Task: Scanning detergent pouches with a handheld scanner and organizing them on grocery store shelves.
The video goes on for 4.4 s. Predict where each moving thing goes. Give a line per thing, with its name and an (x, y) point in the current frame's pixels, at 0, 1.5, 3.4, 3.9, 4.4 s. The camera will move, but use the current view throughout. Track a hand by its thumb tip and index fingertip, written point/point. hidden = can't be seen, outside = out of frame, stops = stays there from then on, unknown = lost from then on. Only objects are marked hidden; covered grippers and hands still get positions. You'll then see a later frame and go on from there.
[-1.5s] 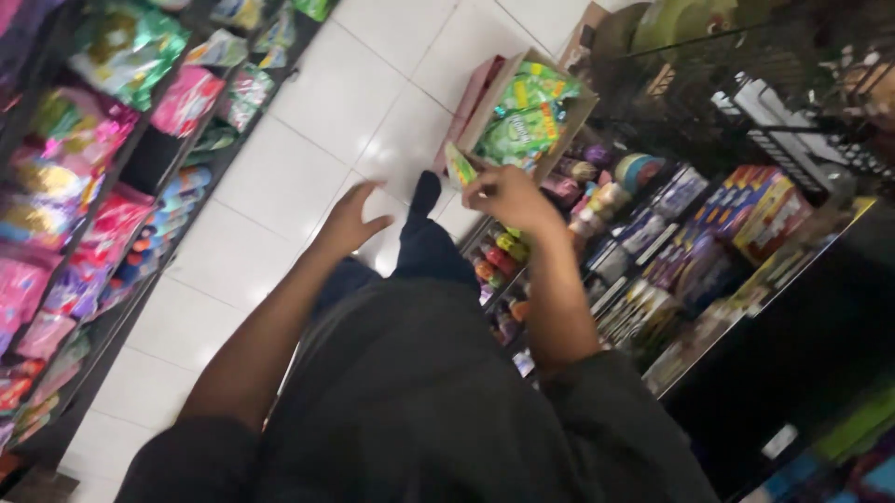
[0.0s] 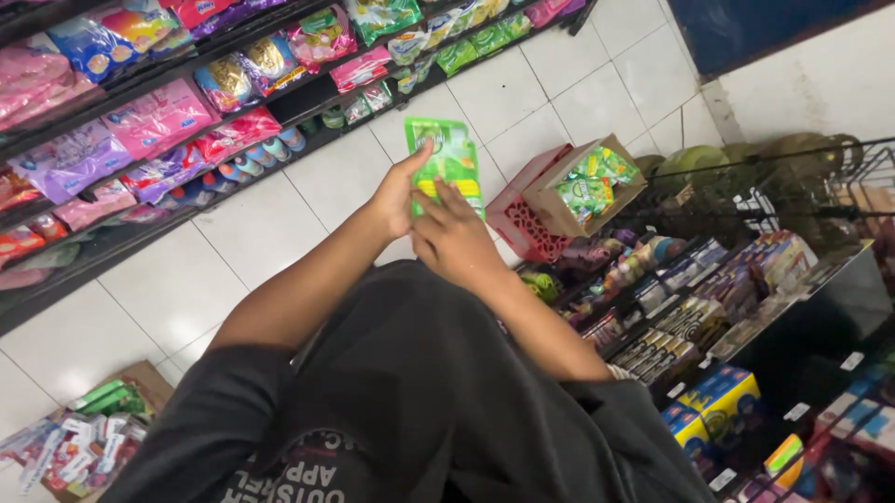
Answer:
green Ekonomi detergent pouch: (445, 168) (272, 133) (207, 71) (193, 92) (209, 107)
left hand: (424, 142)/(458, 157) (237, 123)/(280, 104) (141, 76)/(210, 43) (104, 95)/(221, 45) (127, 99)/(242, 67)

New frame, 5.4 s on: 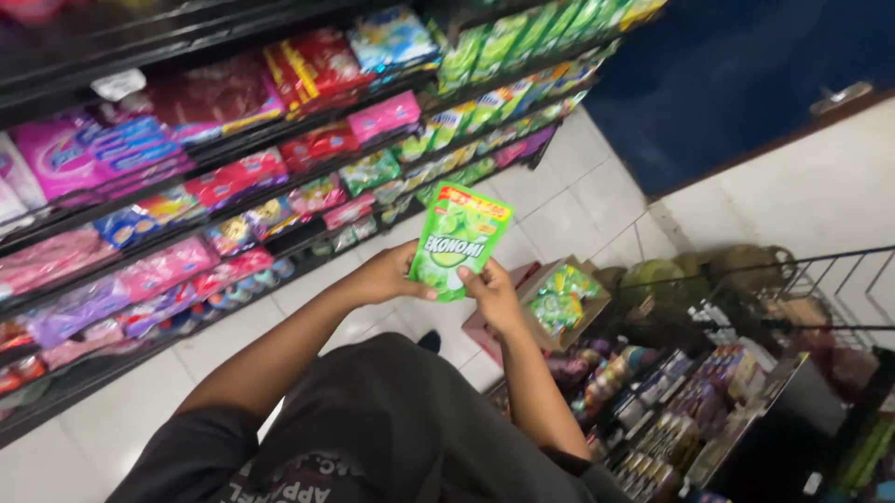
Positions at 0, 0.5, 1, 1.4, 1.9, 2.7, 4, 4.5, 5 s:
green Ekonomi detergent pouch: (457, 242) (552, 196) (638, 115) outside outside outside outside outside hidden
left hand: (436, 294)/(444, 254) (530, 241)/(529, 212) (613, 153)/(616, 119) outside outside outside outside outside (711, 2)/outside
right hand: (462, 269)/(458, 259) (538, 245)/(543, 211) (622, 157)/(620, 140) outside outside outside outside outside (694, 31)/(703, 29)

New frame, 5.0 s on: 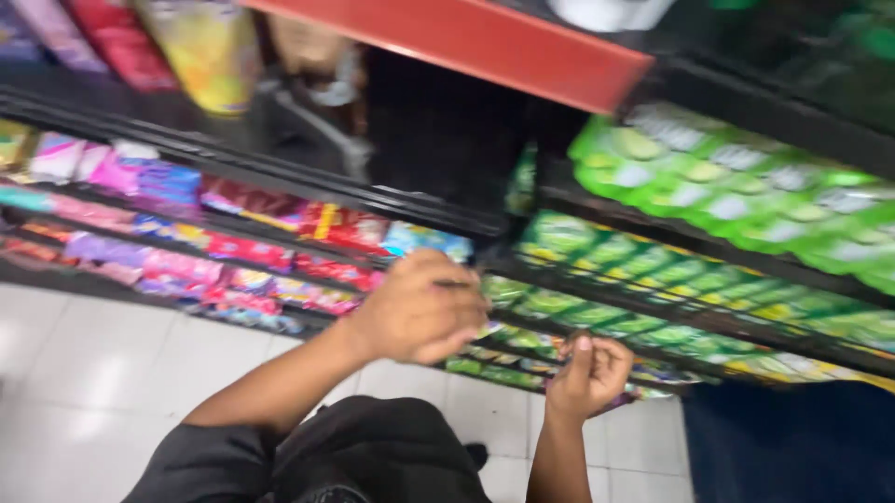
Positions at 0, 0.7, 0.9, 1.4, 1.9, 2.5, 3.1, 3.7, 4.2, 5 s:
green Ekonomi detergent pouch: hidden hidden hidden hidden hidden hidden (455, 495) (455, 469) (389, 453) (349, 398)
left hand: (479, 324)/(481, 312) (308, 162)/(311, 96) (370, 292)/(377, 260) (392, 410)/(394, 398) (337, 384)/(339, 373) (332, 416)/(337, 404) (324, 424)/(328, 412) (312, 402)/(318, 391) (349, 443)/(384, 394) (325, 435)/(358, 411)
right hand: (587, 339)/(600, 343) (459, 345)/(469, 345) (449, 379)/(456, 377) (432, 499)/(432, 496) outside (451, 498)/(448, 495) (440, 494)/(444, 499) (439, 462)/(445, 459) (422, 491)/(409, 491) (356, 443)/(346, 464)

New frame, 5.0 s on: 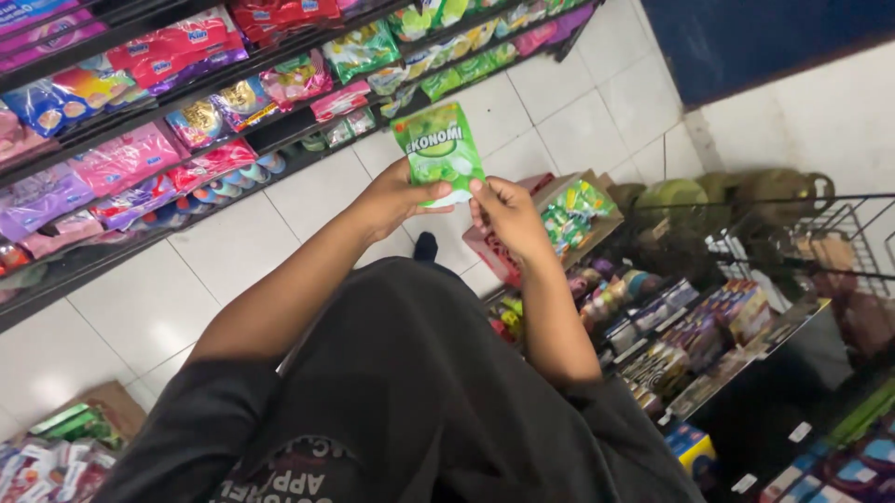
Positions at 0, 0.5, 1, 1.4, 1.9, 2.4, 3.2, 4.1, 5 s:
green Ekonomi detergent pouch: (439, 154) (488, 166) (515, 158) (491, 158) (369, 170) (279, 169) (252, 114) (245, 79) (142, 127)
black handheld barcode scanner: hidden hidden hidden hidden hidden hidden (404, 203) (406, 154) outside
left hand: (449, 190)/(452, 162) (493, 187)/(494, 181) (499, 129)/(529, 141) (480, 128)/(508, 131) (349, 140)/(382, 142) (268, 157)/(301, 154) (197, 99)/(262, 84) (169, 65)/(240, 39) (98, 115)/(163, 92)
right hand: (474, 184)/(473, 208) (522, 158)/(525, 175) (508, 231)/(512, 220) (501, 214)/(513, 135) (418, 138)/(411, 112) unknown

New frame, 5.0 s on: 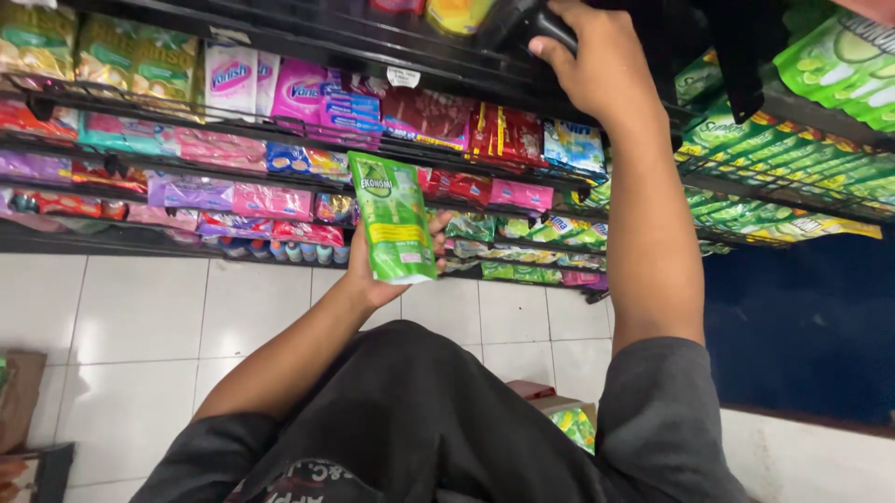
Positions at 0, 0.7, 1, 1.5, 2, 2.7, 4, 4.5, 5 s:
green Ekonomi detergent pouch: (393, 218) (455, 274) (509, 334) (661, 350) outside outside outside outside outside
black handheld barcode scanner: (524, 24) (549, 87) (549, 87) (549, 87) (549, 87) hidden hidden hidden hidden
left hand: (375, 199)/(422, 207) (446, 280)/(437, 247) (479, 337)/(490, 302) (609, 367)/(623, 334) outside outside outside outside outside
right hand: (536, 46)/(552, 3) (455, 304)/(456, 289) (492, 352)/(495, 340) (630, 366)/(629, 353) outside outside outside outside outside

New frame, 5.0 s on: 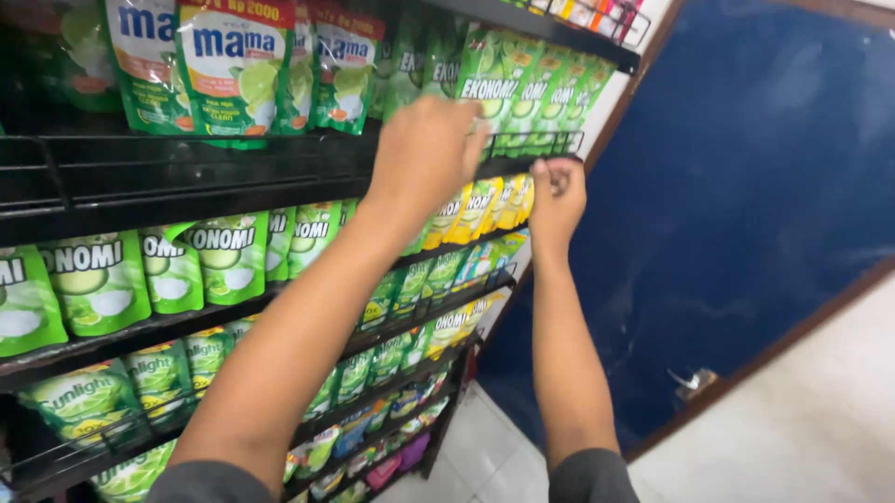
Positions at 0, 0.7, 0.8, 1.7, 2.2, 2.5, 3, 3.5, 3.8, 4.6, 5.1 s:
left hand: (486, 137)/(470, 126) outside outside outside outside outside outside outside outside outside outside
right hand: (536, 169)/(544, 174) outside outside outside (427, 495)/(427, 500) outside outside outside outside outside outside

